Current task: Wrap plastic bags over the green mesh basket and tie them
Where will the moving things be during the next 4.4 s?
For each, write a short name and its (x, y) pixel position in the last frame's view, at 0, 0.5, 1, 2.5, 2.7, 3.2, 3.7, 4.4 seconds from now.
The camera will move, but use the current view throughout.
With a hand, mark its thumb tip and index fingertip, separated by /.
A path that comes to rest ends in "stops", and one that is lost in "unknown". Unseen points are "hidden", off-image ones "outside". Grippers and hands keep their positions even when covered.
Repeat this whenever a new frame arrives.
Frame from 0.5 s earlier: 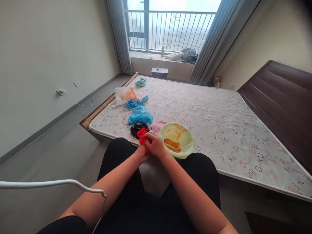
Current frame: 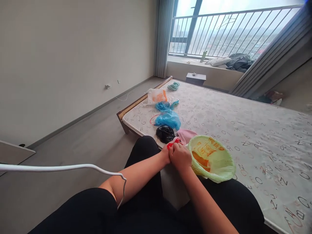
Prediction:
green mesh basket: (210, 159) (210, 159) (210, 159) (204, 161) (204, 163) (203, 166) (200, 171) (198, 175)
translucent white plastic bag with orange print: (211, 157) (211, 157) (211, 157) (206, 160) (205, 162) (204, 165) (201, 171) (198, 174)
red plastic bag: (173, 144) (171, 147) (219, 150) (205, 163) stops
left hand: (176, 139)/(179, 142) (180, 143)/(183, 146) (181, 142)/(183, 142) (184, 148)/(181, 148) (185, 145)/(183, 147) (187, 149)/(184, 149) unknown
right hand: (171, 147)/(172, 149) (174, 150)/(171, 145) (226, 146)/(224, 145) (224, 167)/(222, 161) (222, 166)/(220, 160) (220, 162)/(218, 158) (217, 162)/(214, 159) (214, 165)/(210, 163)

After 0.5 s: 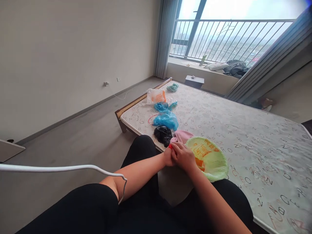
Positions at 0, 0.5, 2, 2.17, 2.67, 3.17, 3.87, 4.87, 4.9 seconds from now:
green mesh basket: (206, 159) (206, 159) (201, 161) (201, 163) (200, 165) (197, 170) (196, 173) (198, 159) (198, 159)
translucent white plastic bag with orange print: (207, 157) (207, 157) (202, 160) (201, 162) (200, 165) (196, 170) (194, 173) (198, 158) (198, 158)
red plastic bag: (171, 146) (216, 150) (202, 162) stops
left hand: (178, 143)/(181, 146) (179, 142)/(180, 142) (181, 148)/(178, 147) (183, 145)/(180, 147) (184, 149)/(182, 149) unknown
right hand: (173, 150)/(170, 145) (222, 147)/(219, 146) (218, 167)/(216, 162) (216, 166)/(215, 161) (215, 162)/(213, 159) (212, 162)/(209, 159) (209, 165)/(205, 163) (215, 162)/(214, 160) (215, 162)/(214, 160)

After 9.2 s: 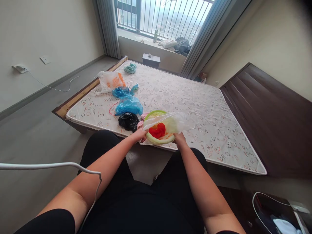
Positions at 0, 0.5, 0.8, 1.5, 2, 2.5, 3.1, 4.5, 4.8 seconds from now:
translucent white plastic bag with orange print: (163, 127) (165, 126) (164, 126) (163, 125) (164, 127) (163, 126) (165, 124) (172, 124) (172, 125)
left hand: (150, 129)/(149, 131) (147, 126)/(147, 125) unknown
right hand: (173, 134)/(175, 130) (174, 133)/(177, 130) (172, 133)/(174, 131) (173, 133)/(174, 129) (172, 134)/(174, 131) (174, 132)/(175, 130) (172, 132)/(173, 130) (187, 128)/(192, 128) (192, 126)/(193, 126)

